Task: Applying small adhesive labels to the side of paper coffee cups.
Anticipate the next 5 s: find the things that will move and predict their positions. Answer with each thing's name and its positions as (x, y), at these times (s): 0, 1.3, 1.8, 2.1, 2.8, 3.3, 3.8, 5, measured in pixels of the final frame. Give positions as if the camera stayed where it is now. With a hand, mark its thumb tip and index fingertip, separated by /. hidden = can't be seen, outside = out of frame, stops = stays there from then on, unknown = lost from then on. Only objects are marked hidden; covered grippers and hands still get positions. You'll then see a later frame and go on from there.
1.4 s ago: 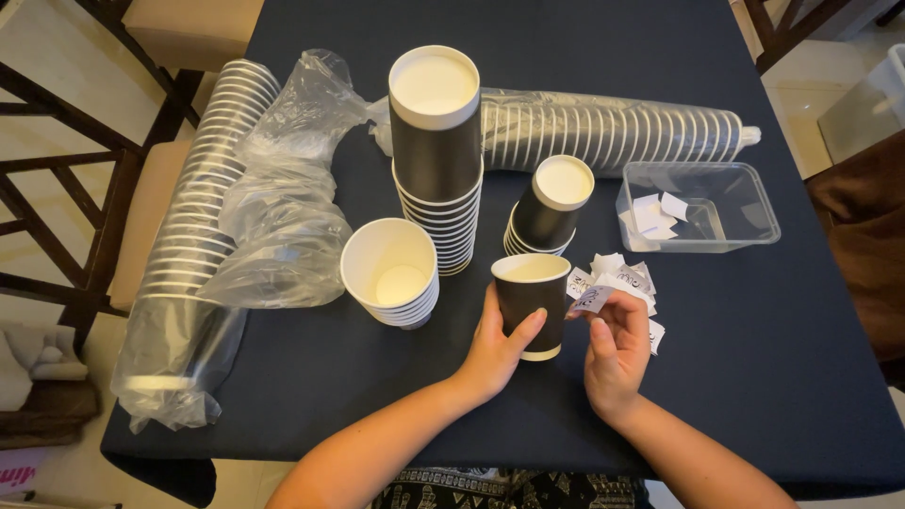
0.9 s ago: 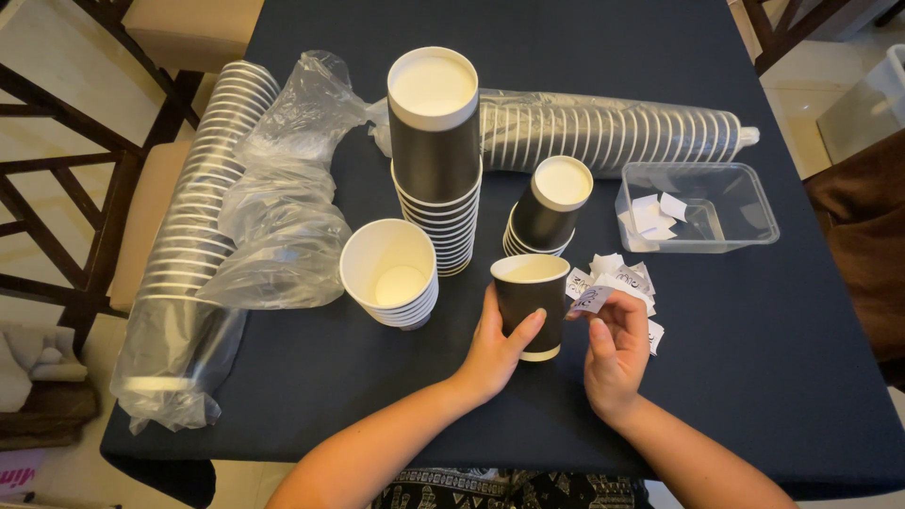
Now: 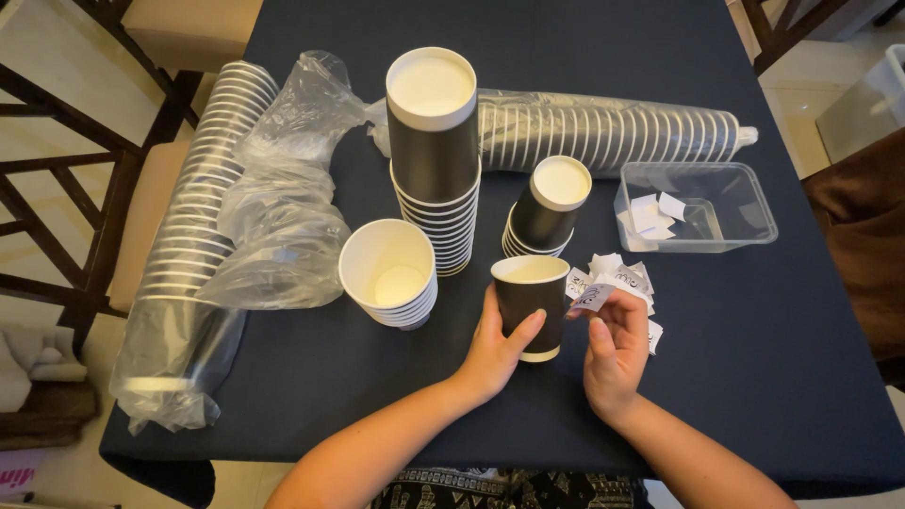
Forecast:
left hand: (545, 316)/(516, 272) (545, 314)/(515, 271) (543, 317)/(515, 273) (543, 316)/(515, 272) (545, 316)/(515, 271) (545, 314)/(517, 272) (547, 314)/(520, 272) (528, 300)/(500, 263)

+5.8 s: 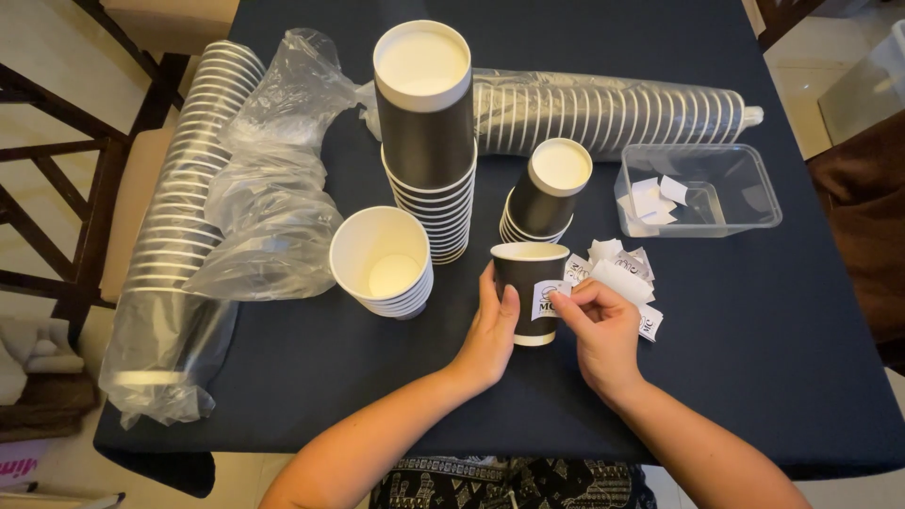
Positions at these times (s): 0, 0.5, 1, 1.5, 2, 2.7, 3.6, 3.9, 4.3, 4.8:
white MC logo sticker: (550, 298) (548, 299) (546, 300) (551, 306) (527, 287) (544, 305) (539, 310) (529, 289) (530, 294) (543, 320)
left hand: (512, 288)/(503, 257) (543, 302)/(506, 258) (530, 296)/(505, 260) (532, 302)/(513, 262) (509, 281)/(506, 259) (514, 292)/(508, 246) (512, 288)/(511, 256) (494, 271)/(509, 256) (497, 273)/(518, 252) (557, 337)/(498, 253)
right hand: (550, 295)/(566, 309) (547, 297)/(562, 311) (548, 297)/(563, 311) (548, 294)/(570, 313) (533, 300)/(560, 323) (527, 309)/(568, 310) (533, 294)/(568, 306) (519, 311)/(559, 300) (538, 296)/(561, 309) (615, 241)/(613, 269)

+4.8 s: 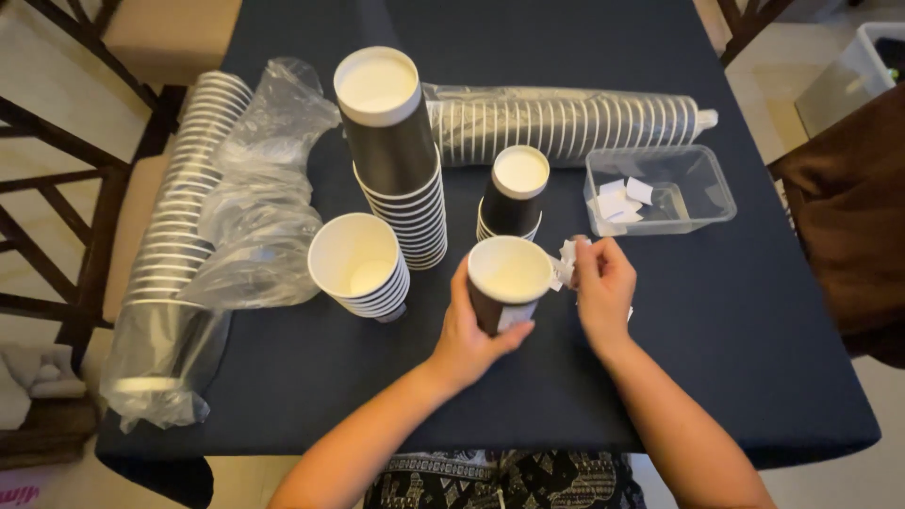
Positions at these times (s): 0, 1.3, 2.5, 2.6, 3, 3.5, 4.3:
black paper coffee cup: (506, 287) (287, 220) (346, 255) stops
white MC logo sticker: (515, 317) (340, 243) hidden hidden hidden hidden hidden
white MC logo sticker: hidden hidden (582, 246) (583, 246) (552, 258) (495, 267) (492, 275)
left hand: (528, 331)/(471, 257) (369, 241)/(232, 237) (395, 265)/(271, 233) (393, 269)/(276, 240) (533, 332)/(538, 308) (507, 293)/(486, 278) (506, 291)/(501, 276)
right hand: (581, 241)/(581, 267) (585, 289)/(592, 270) (582, 253)/(591, 239) (581, 251)/(591, 233) (559, 270)/(556, 268) (513, 301)/(502, 272) (515, 293)/(515, 289)

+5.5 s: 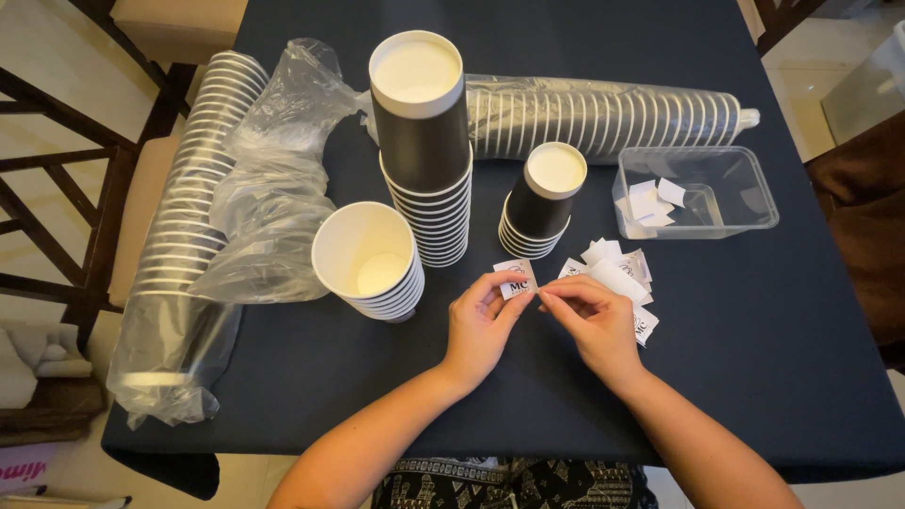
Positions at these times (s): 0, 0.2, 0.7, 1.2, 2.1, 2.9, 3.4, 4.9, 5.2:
left hand: (530, 296)/(524, 278) (531, 295)/(525, 279) (529, 295)/(523, 277) (529, 294)/(523, 277) (528, 294)/(524, 277) (528, 294)/(524, 276) (529, 294)/(523, 276) (546, 306)/(530, 285) (536, 296)/(526, 284)

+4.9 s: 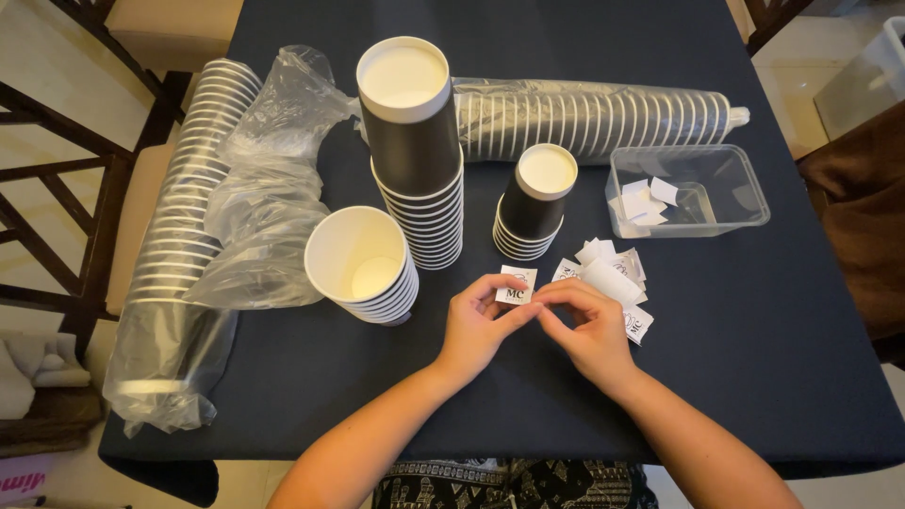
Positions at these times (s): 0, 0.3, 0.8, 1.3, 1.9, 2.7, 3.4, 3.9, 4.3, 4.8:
black paper coffee cup: (537, 191) (537, 191) (537, 191) (537, 191) (537, 191) (537, 191) (555, 188) (588, 278) (519, 297) (532, 297)
white MC logo sticker: (516, 286) (518, 285) (526, 282) (519, 278) (542, 289) (611, 178) (613, 71) (619, 390) (517, 412) (524, 412)
white sticker backing paper: hidden hidden (542, 282) (655, 195) (651, 218) stops
left hand: (541, 308)/(525, 287) (530, 298)/(520, 286) (508, 285)/(503, 290) (498, 279)/(495, 285) (531, 298)/(525, 300) (535, 273)/(484, 219) (554, 256)/(513, 204) (521, 310)/(538, 281) (502, 280)/(535, 286) (503, 289)/(530, 282)
right hand: (529, 307)/(531, 304) (530, 308)/(533, 306) (560, 286)/(565, 286) (668, 221)/(666, 215) (553, 288)/(541, 306) (583, 230)/(624, 193) (528, 201)/(631, 95) (578, 351)/(639, 392) (503, 357)/(520, 403) (497, 380)/(516, 398)

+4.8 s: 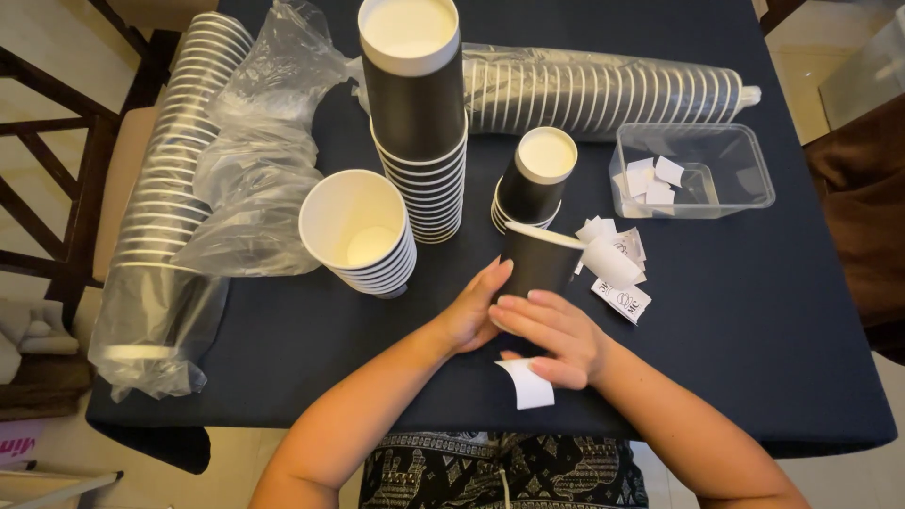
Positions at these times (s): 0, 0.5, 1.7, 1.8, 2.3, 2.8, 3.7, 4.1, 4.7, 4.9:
white MC logo sticker: (527, 383) (561, 363) (550, 298) (550, 298) (544, 296) (551, 298) (537, 288) (543, 292) stops
left hand: (506, 263)/(534, 258) (488, 240)/(540, 245) (524, 270)/(524, 253) (526, 272)/(525, 254) (526, 270)/(519, 253) (550, 294)/(521, 250) (517, 274)/(528, 263) (534, 285)/(510, 241) (553, 331)/(511, 230) (545, 329)/(508, 227)
right hand: (500, 353)/(521, 369) (521, 338)/(541, 329) (550, 292)/(563, 295) (550, 292)/(563, 296) (547, 294)/(561, 296) (549, 293)/(565, 295) (560, 278)/(586, 281) (559, 274)/(590, 275) (552, 284)/(589, 273) (533, 297)/(583, 274)

